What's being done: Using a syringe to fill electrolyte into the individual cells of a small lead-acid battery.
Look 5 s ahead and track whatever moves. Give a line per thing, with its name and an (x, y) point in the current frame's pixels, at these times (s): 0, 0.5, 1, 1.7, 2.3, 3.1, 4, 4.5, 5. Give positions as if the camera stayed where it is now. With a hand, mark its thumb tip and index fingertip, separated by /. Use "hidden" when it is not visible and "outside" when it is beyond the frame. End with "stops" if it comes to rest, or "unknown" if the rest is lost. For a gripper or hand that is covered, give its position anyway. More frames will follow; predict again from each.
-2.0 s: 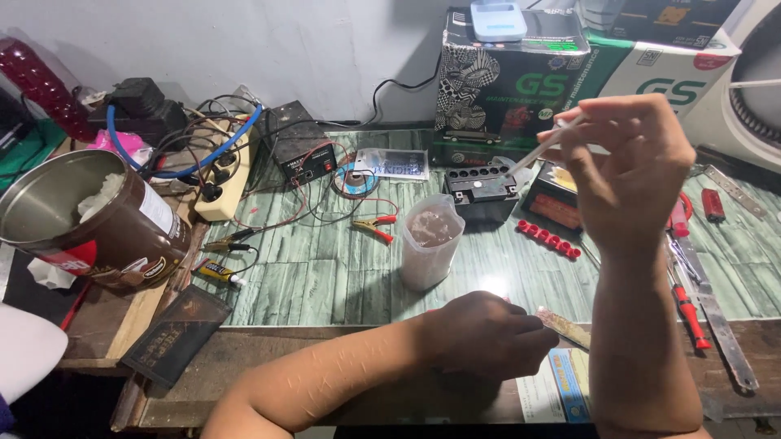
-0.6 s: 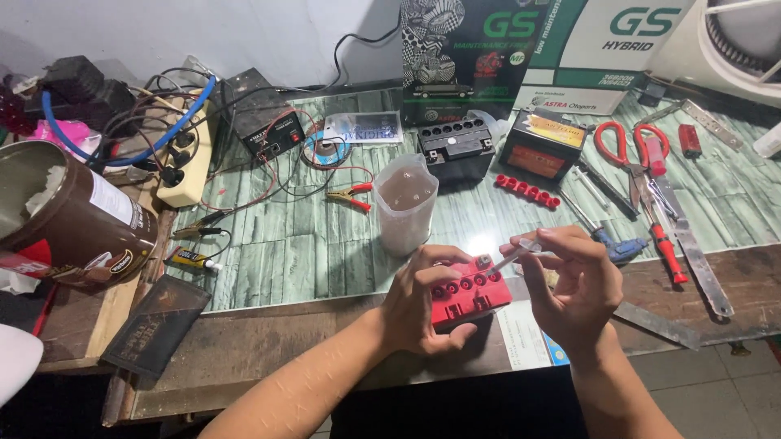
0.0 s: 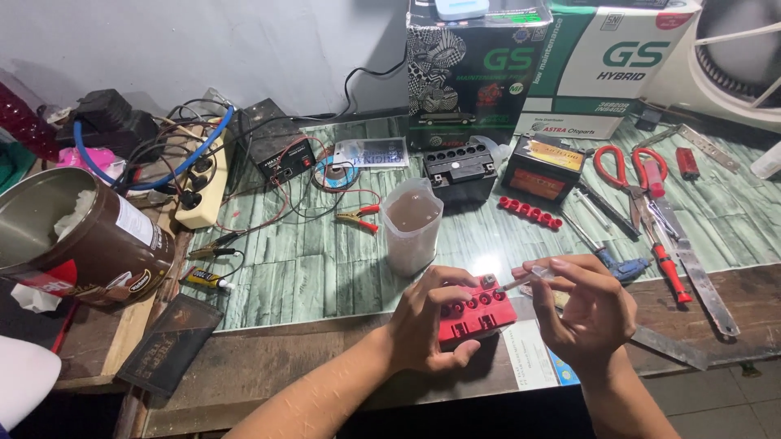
clear plastic syringe: (525, 279) (518, 270) (498, 279) hidden hidden (488, 299) (496, 278) stops
left hand: (476, 342)/(465, 297) (476, 339)/(467, 294) (471, 356)/(471, 300) (507, 291)/(505, 279) (501, 266)/(509, 266) (504, 280)/(516, 259) (505, 267)/(506, 261) (493, 254)/(492, 253) (505, 248)/(492, 249)
right hand: (535, 277)/(556, 266) (522, 273)/(539, 256) (495, 292)/(510, 269) (503, 297)/(520, 281) (517, 280)/(495, 275) (507, 279)/(496, 274) (508, 275)/(481, 258) (506, 271)/(484, 266) (505, 272)/(482, 267)

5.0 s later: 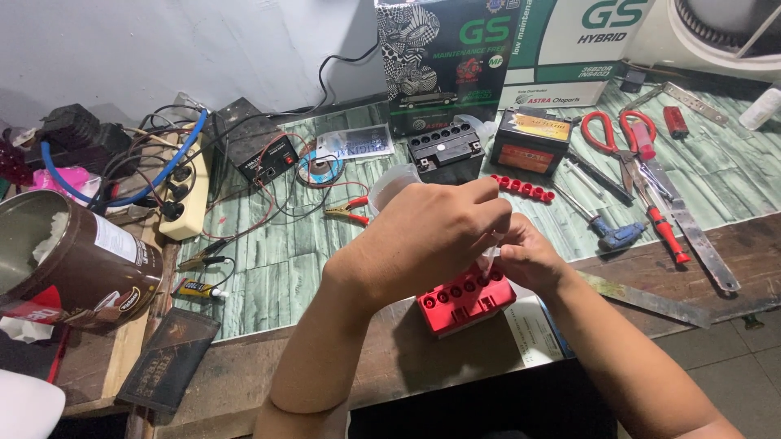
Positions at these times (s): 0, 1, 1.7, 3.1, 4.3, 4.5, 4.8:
clear plastic syringe: (489, 255) (492, 252) (499, 255) (404, 115) (403, 153) (397, 148) (396, 148)
left hand: (496, 228)/(482, 230) (498, 214)/(482, 222) (503, 211)/(517, 215) (374, 112)/(404, 56) (387, 131)/(395, 109) (378, 133)/(392, 99) (381, 132)/(390, 102)
right hand: (499, 252)/(476, 249) (500, 256)/(482, 252) (497, 268)/(489, 258) (401, 148)/(414, 128) (460, 183)/(450, 112) (452, 182)/(434, 125) (454, 190)/(451, 142)

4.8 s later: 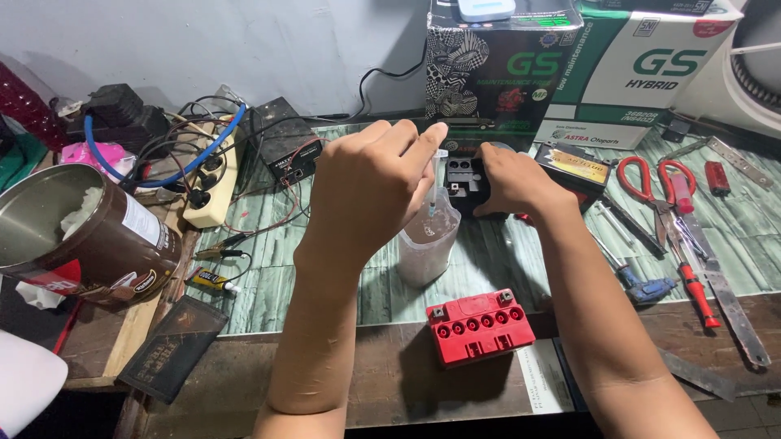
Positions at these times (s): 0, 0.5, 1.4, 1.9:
clear plastic syringe: (436, 174) (447, 175) (741, 173) (737, 178)
black battery with open cells: (470, 183) (488, 186) (492, 189) (490, 97)
left hand: (422, 156)/(437, 129) (439, 150)/(453, 123) (493, 221)/(497, 166) (478, 133)/(493, 54)
right hand: (479, 218)/(483, 169) (462, 208)/(453, 166) (703, 180)/(696, 188) (688, 194)/(697, 192)

